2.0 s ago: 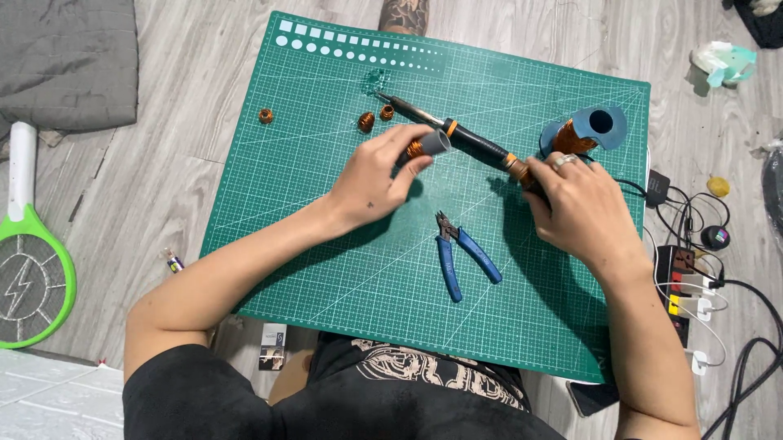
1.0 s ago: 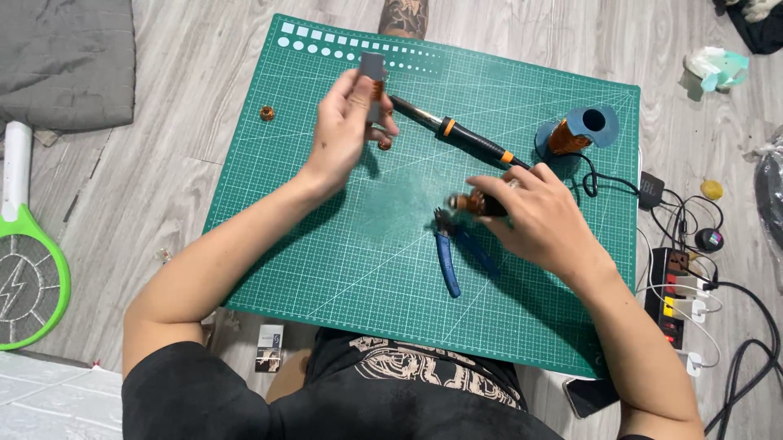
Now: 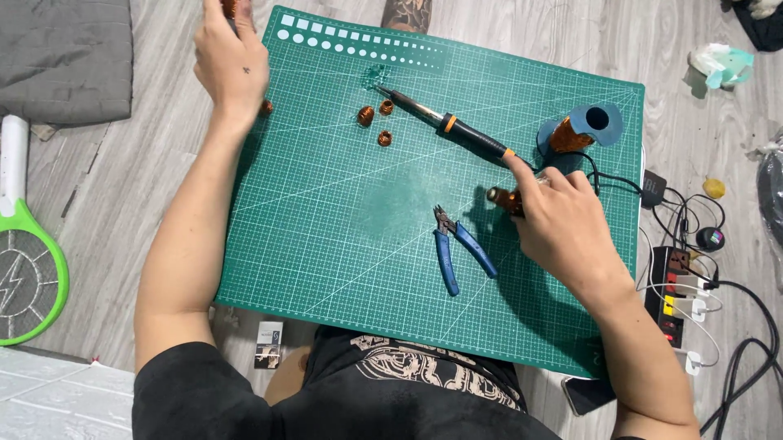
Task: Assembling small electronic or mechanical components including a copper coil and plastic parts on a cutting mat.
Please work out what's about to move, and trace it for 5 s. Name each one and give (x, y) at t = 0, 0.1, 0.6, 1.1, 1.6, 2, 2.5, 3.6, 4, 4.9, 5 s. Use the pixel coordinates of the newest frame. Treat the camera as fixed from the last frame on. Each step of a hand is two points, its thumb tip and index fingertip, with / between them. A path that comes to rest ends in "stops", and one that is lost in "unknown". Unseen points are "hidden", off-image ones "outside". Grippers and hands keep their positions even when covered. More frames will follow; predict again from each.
gray plastic tube with copper coil: (228, 7) (222, 10) (201, 6) (434, 138) (457, 174) (462, 188) (463, 176) (462, 179) stops
motor armature with copper windings: (514, 202) (518, 197) (514, 205) (569, 214) stops
left hand: outside outside/(221, 0) outside (440, 152)/(436, 120) (456, 189)/(463, 156) (451, 195)/(460, 156) (349, 355)/(348, 352) (338, 316)/(340, 314) (336, 318)/(338, 315) (342, 316)/(348, 310) (339, 314)/(344, 311)
right hand: (523, 214)/(515, 151) (525, 213)/(526, 149) (539, 213)/(519, 148) (525, 240)/(526, 247) (456, 208)/(458, 182) (462, 206)/(457, 167) (464, 197)/(460, 158) (464, 199)/(454, 164) stops

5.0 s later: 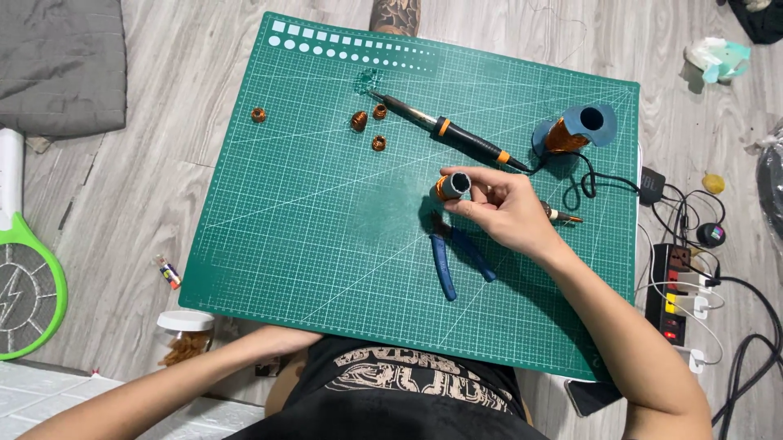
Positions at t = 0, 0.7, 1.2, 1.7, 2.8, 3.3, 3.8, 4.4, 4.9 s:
gray plastic tube with copper coil: (450, 187) (455, 189) (452, 170) (446, 179) (452, 171) (460, 190) (456, 164) (441, 146) (434, 141)
left hand: (336, 320)/(340, 316) (406, 231)/(412, 177) (446, 181)/(463, 163) (437, 177)/(453, 165) (446, 182)/(453, 157) (456, 209)/(458, 181) (442, 175)/(447, 149) (434, 160)/(431, 142) (430, 153)/(433, 123)
right hand: (453, 206)/(443, 171) (456, 210)/(450, 173) (457, 194)/(452, 172) (469, 188)/(464, 180) (479, 192)/(473, 189) (476, 185)/(482, 180) (475, 186)/(476, 183) (461, 202)/(457, 195) (468, 195)/(466, 143)

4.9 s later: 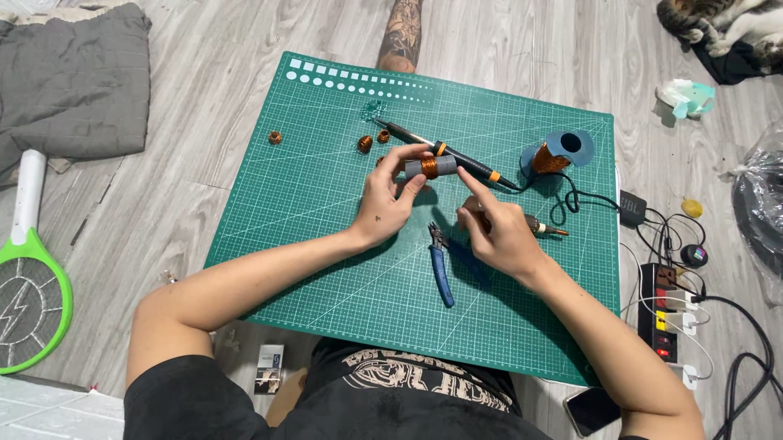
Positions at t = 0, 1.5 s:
gray plastic tube with copper coil: (429, 166) (456, 225)
left hand: (426, 177)/(429, 150) (451, 238)/(464, 215)
right hand: (461, 214)/(458, 168) (493, 180)/(477, 159)

